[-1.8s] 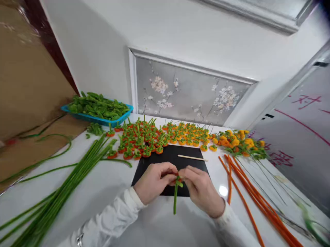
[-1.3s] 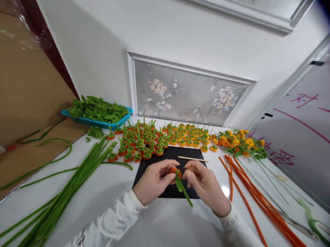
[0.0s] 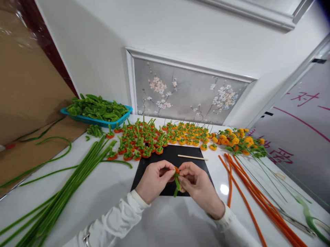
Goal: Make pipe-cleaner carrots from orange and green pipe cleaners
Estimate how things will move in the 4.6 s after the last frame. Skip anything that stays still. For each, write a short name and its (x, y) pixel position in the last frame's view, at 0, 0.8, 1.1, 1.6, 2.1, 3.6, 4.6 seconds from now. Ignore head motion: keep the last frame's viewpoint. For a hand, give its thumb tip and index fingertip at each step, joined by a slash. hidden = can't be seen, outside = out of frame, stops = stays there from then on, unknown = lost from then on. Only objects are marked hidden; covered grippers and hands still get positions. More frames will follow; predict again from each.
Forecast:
orange pipe-cleaner carrot with green leaves and stem: (176, 174) (172, 184) (174, 173) (175, 177) (174, 169) (174, 179) (172, 185)
left hand: (177, 171)/(177, 173) (179, 176)/(177, 179) (172, 170)/(175, 173) (177, 171)/(176, 175) (173, 160)/(171, 167) (180, 172)/(175, 175) (181, 178)/(174, 181)
right hand: (178, 177)/(179, 172) (177, 181)/(172, 181) (183, 169)/(181, 176) (183, 178)/(176, 180) (183, 170)/(184, 172) (178, 175)/(176, 176) (179, 182)/(175, 187)

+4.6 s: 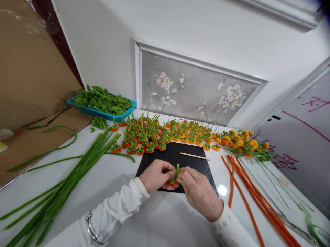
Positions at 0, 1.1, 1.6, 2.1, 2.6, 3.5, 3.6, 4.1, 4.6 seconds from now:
orange pipe-cleaner carrot with green leaves and stem: (175, 181) (180, 168) (179, 165) (183, 165) (185, 174) (185, 165) (184, 166) (182, 164) (183, 170)
left hand: (184, 174)/(177, 177) (178, 165)/(180, 168) (180, 158)/(176, 161) (184, 169)/(185, 161) (176, 175)/(188, 168) (188, 171)/(183, 160) (188, 174)/(184, 161) (184, 168)/(183, 161) (176, 171)/(189, 173)
right hand: (181, 178)/(177, 183) (184, 169)/(180, 175) (190, 162)/(188, 164) (190, 166)/(189, 168) (194, 180)/(188, 180) (190, 168)/(187, 164) (189, 168)/(186, 164) (188, 168)/(186, 169) (188, 165)/(186, 166)

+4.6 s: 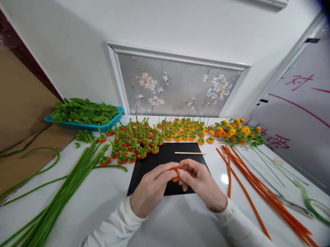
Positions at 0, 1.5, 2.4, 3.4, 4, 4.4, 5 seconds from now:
left hand: (168, 177)/(181, 177) (171, 171)/(174, 167) (170, 173)/(177, 169) (169, 171)/(174, 171) (169, 171)/(175, 172) (170, 174)/(178, 168) (173, 176)/(177, 169)
right hand: (178, 169)/(178, 169) (179, 170)/(175, 169) (180, 173)/(175, 173) (177, 171)/(174, 172) (177, 170)/(171, 171) (177, 167)/(175, 170) (177, 167)/(174, 168)

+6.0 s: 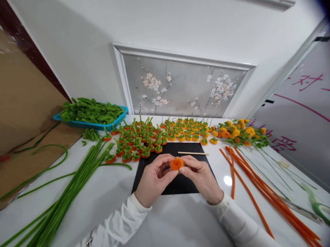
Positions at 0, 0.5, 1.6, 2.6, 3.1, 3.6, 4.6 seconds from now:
left hand: (177, 171)/(178, 161) (177, 173)/(180, 165) (176, 169)/(176, 159) (170, 167)/(175, 160) (174, 165)/(177, 164) (172, 166)/(176, 155) (174, 165)/(171, 162)
right hand: (179, 170)/(176, 161) (184, 166)/(180, 161) (182, 164)/(179, 159) (173, 169)/(173, 167) (177, 169)/(175, 171) (182, 161)/(181, 158) (182, 160)/(181, 163)

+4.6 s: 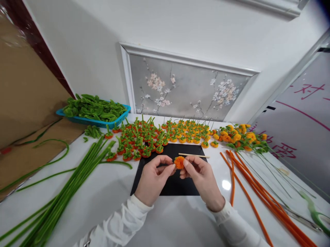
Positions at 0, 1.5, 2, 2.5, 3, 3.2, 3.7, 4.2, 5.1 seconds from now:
orange pipe-cleaner carrot with green leaves and stem: (179, 163) (175, 171) stops
left hand: (175, 166)/(173, 163) (174, 170)/(179, 171) (180, 169)/(177, 168) (175, 172)/(180, 172) (173, 160)/(175, 161) (175, 162)/(175, 162) (174, 168)/(177, 167) (175, 168)/(180, 167) (177, 168)/(179, 166)
right hand: (183, 161)/(182, 164) (180, 169)/(176, 172) (180, 165)/(176, 168) (182, 171)/(177, 171) (181, 165)/(175, 166) (182, 164)/(174, 161) (179, 167)/(178, 164) (181, 169)/(177, 169) (178, 167)/(177, 169)

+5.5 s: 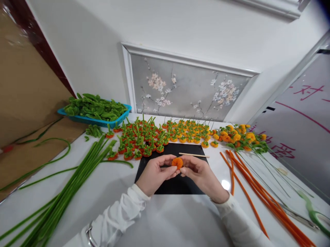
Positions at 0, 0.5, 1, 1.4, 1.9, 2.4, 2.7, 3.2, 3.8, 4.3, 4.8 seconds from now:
orange pipe-cleaner carrot with green leaves and stem: (177, 163) (175, 166) (173, 167) (173, 165) (175, 165) (175, 167) (172, 164) (173, 160) (137, 172) (128, 168) (133, 161)
left hand: (179, 167)/(177, 158) (175, 167)/(180, 165) (174, 167)/(178, 167) (172, 166)/(175, 165) (180, 171)/(181, 157) (179, 172)/(181, 160) (176, 167)/(178, 160) (162, 153)/(171, 157) (182, 181)/(181, 186) (180, 177)/(179, 173) (179, 169)/(181, 168)
right hand: (182, 169)/(178, 159) (180, 169)/(174, 163) (179, 169)/(171, 165) (180, 168)/(174, 167) (180, 169)/(178, 178) (180, 170)/(175, 168) (184, 167)/(177, 168) (188, 163)/(183, 163) (148, 160)/(149, 164) (128, 161)/(134, 163) (168, 155)/(166, 149)

